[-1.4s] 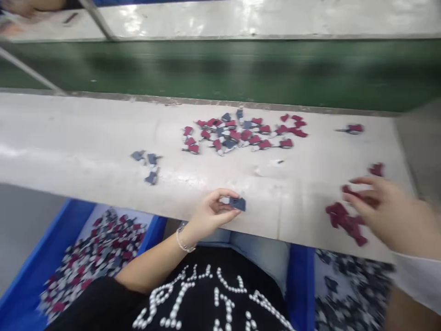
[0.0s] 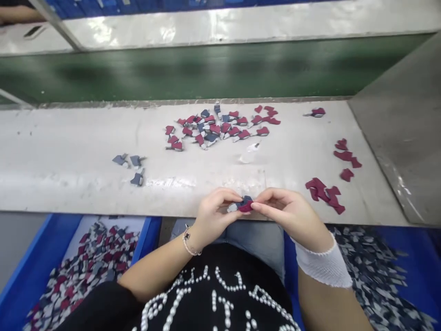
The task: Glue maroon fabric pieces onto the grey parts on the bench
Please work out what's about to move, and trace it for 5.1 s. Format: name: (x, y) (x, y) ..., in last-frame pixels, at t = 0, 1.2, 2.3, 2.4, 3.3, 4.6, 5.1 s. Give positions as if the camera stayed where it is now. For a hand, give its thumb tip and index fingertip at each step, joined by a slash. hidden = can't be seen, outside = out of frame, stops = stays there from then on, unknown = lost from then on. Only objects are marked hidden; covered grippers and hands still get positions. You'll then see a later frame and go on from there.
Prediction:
grey plastic part: (241, 203) (238, 164) (260, 191) (260, 192) (263, 191) (240, 195) (196, 218)
maroon fabric piece: (245, 208) (238, 165) (260, 194) (260, 195) (264, 194) hidden hidden
left hand: (249, 211)/(244, 201) (244, 213)/(241, 202) (251, 235)/(248, 216) (251, 235)/(249, 217) (249, 227)/(246, 213) (245, 223)/(239, 222) (244, 223)/(236, 222)
right hand: (253, 207)/(255, 207) (241, 196)/(242, 202) (255, 215)/(253, 224) (256, 215)/(253, 224) (254, 221)/(240, 201) (251, 227)/(240, 215) (248, 221)/(239, 213)

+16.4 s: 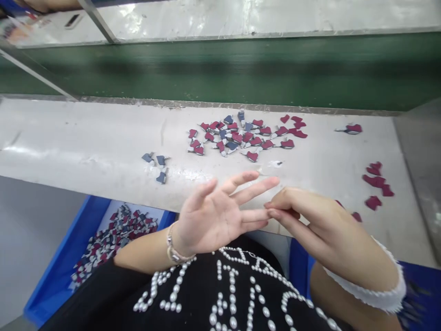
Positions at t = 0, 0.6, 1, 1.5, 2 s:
grey plastic part: (161, 160) (160, 160) (179, 156) (252, 176) (248, 179)
clear glue bottle: (269, 167) (268, 165) (284, 164) (313, 168) (295, 157)
left hand: (221, 176)/(261, 177) (168, 160)/(162, 154) (180, 152)/(183, 146) (265, 178)/(259, 168) (255, 180)/(246, 174)
right hand: (271, 208)/(273, 219) (256, 170)/(263, 156) (274, 172)/(285, 159) (297, 182)/(294, 163) (292, 172)/(283, 161)

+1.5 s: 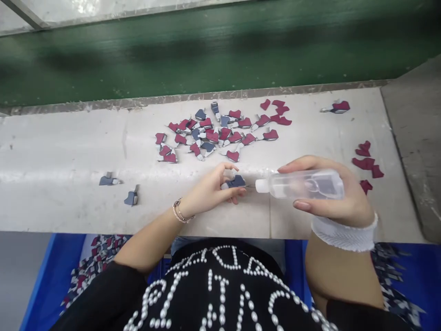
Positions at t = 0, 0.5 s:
clear glue bottle: (303, 185) (276, 163)
left hand: (247, 188)/(241, 173) (239, 187)/(229, 178)
right hand: (285, 200)/(279, 173) (277, 184)/(266, 167)

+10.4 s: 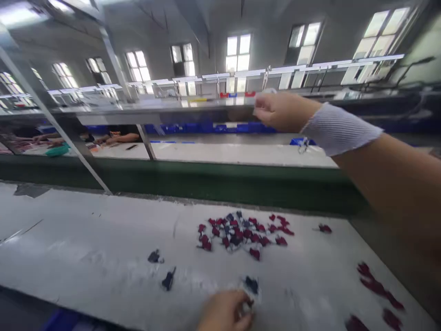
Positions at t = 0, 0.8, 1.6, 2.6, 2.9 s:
right hand: (252, 122)/(256, 124) outside outside outside outside

